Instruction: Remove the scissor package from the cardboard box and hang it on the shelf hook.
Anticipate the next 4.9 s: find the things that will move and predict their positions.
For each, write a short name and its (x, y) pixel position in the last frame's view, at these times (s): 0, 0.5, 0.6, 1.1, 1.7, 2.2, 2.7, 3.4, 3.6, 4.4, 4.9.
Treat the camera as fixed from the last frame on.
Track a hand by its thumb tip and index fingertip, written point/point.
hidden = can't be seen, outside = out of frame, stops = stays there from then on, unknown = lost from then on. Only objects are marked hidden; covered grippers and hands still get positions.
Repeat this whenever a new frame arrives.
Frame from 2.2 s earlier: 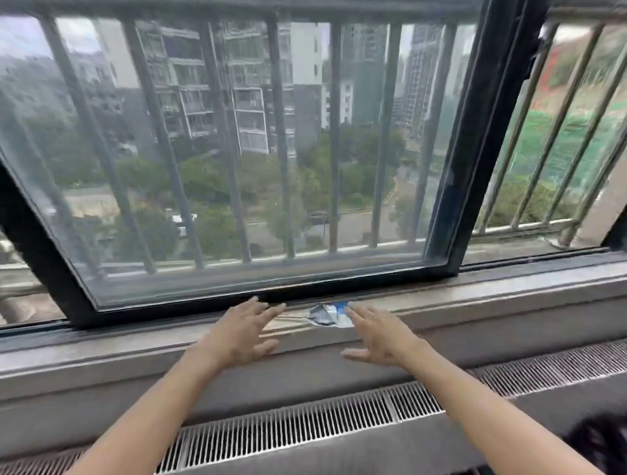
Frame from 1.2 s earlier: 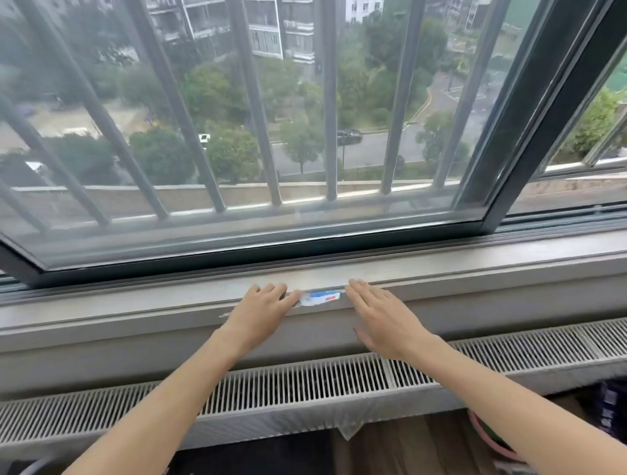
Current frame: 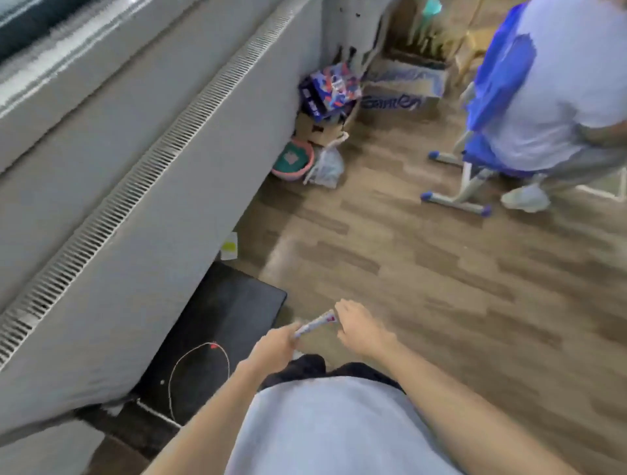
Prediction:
gray-handled scissors package: (306, 328) (450, 466) outside outside outside outside outside outside outside outside outside
left hand: (290, 342)/(304, 329) (430, 455)/(438, 447) outside/(468, 474) outside outside outside outside outside outside outside outside
right hand: (343, 328)/(340, 312) outside outside outside outside outside outside outside outside outside outside

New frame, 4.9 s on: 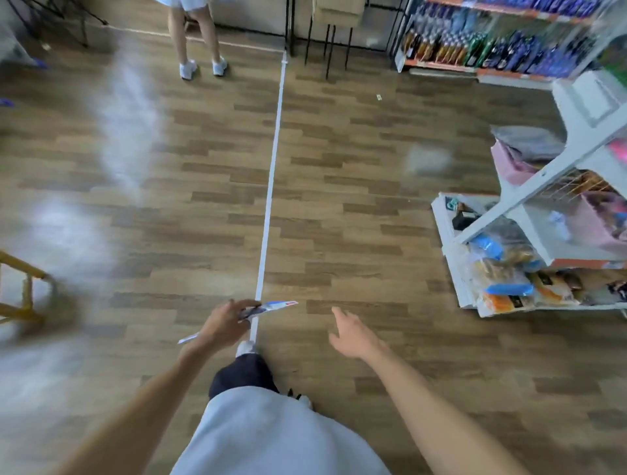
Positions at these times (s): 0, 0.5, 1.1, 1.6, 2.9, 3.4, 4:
gray-handled scissors package: (253, 311) (272, 172) (322, 81) (340, 34) outside outside outside
left hand: (241, 326)/(259, 307) (263, 177)/(277, 174) (316, 83)/(325, 82) (337, 34)/(343, 35) outside outside outside
right hand: (331, 337)/(339, 311) (319, 181)/(327, 171) (362, 87)/(364, 87) (375, 38)/(376, 39) outside outside outside

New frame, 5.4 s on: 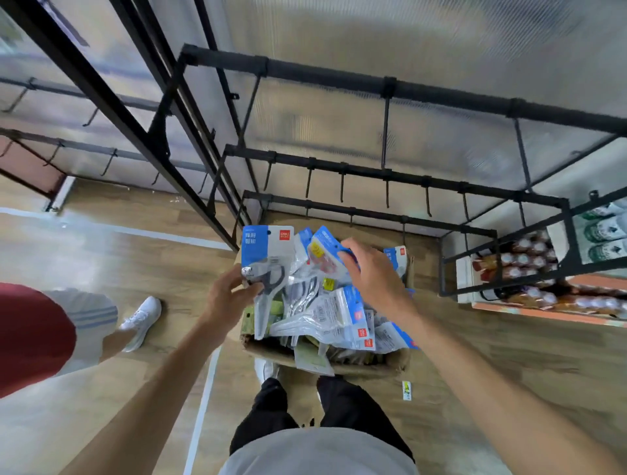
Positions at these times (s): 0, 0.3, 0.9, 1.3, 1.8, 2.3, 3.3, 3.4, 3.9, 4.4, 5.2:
gray-handled scissors package: (265, 274) (257, 222) (150, 46) (58, 20) outside outside (128, 111) (139, 58) outside outside outside
pink-handled scissors package: (328, 257) (345, 216) outside outside outside outside hidden hidden hidden hidden hidden
left hand: (259, 290)/(264, 273) (248, 237)/(251, 234) (122, 63)/(149, 68) (31, 41)/(60, 28) (28, 8)/outside outside (130, 136)/(151, 125) (117, 110)/(117, 63) (106, 67)/outside outside (247, 255)/(245, 206)
right hand: (342, 253)/(342, 257) (366, 203)/(359, 195) outside outside outside outside outside outside outside outside (327, 232)/(339, 192)

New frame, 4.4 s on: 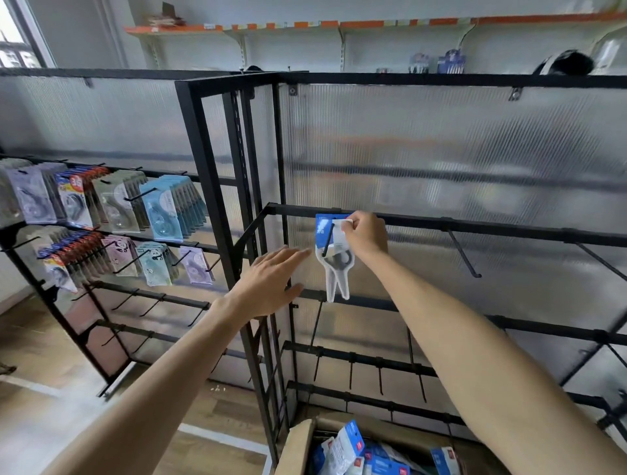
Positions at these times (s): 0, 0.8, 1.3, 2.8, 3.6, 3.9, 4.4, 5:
pink-handled scissors package: hidden outside outside outside outside outside (321, 381) (290, 311)
gray-handled scissors package: hidden outside outside outside outside outside (383, 380) (346, 287)
left hand: (304, 282)/(309, 241) (316, 439)/(316, 395) outside outside outside outside (310, 368)/(321, 359) (279, 281)/(289, 273)
right hand: (347, 222)/(346, 227) (378, 420)/(383, 386) outside outside outside outside (379, 355)/(379, 359) (338, 250)/(340, 255)

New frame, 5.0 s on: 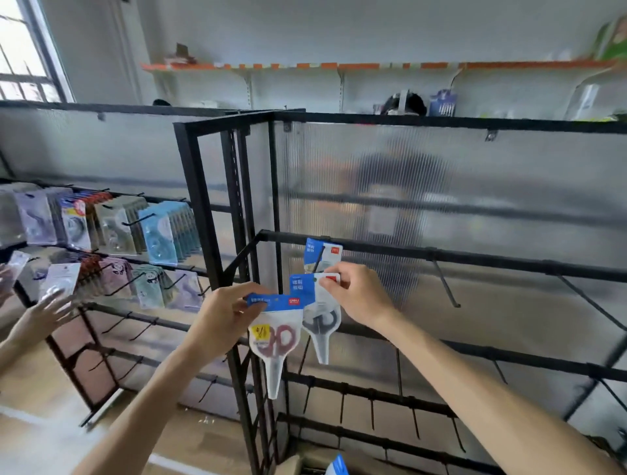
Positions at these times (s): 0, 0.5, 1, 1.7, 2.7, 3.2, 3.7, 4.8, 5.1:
pink-handled scissors package: (274, 336) (271, 330) (271, 321) (311, 318) (316, 274) (337, 324) stops
gray-handled scissors package: (317, 313) (312, 295) (318, 257) (318, 257) hidden hidden hidden hidden hidden
left hand: (262, 306)/(273, 298) (263, 298)/(272, 289) (262, 291)/(274, 284) (294, 309)/(294, 263) (290, 329)/(302, 290) (326, 452)/(346, 413) outside outside outside
right hand: (321, 277)/(323, 282) (322, 261)/(323, 265) (334, 272)/(347, 268) (316, 278)/(317, 284) (340, 265)/(338, 252) outside/(397, 449) outside outside outside

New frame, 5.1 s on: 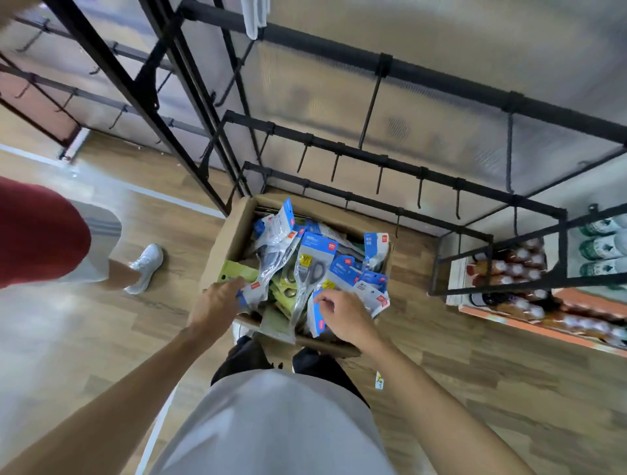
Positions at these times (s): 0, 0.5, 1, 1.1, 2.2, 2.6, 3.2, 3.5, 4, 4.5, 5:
gray-handled scissors package: (250, 295) (237, 286) (204, 136) (186, 108) outside outside outside outside outside stops
pink-handled scissors package: (317, 315) (288, 307) (197, 137) outside hidden hidden hidden hidden hidden hidden hidden
left hand: (232, 300)/(238, 287) (220, 277)/(228, 267) (170, 118)/(179, 107) (135, 58)/(148, 41) outside outside outside outside outside (169, 100)/outside (255, 272)/(269, 229)
right hand: (327, 300)/(317, 301) (305, 288)/(301, 287) (288, 144)/(283, 136) (279, 75)/(274, 69) outside outside outside outside outside (248, 46)/(277, 12) (323, 279)/(342, 233)

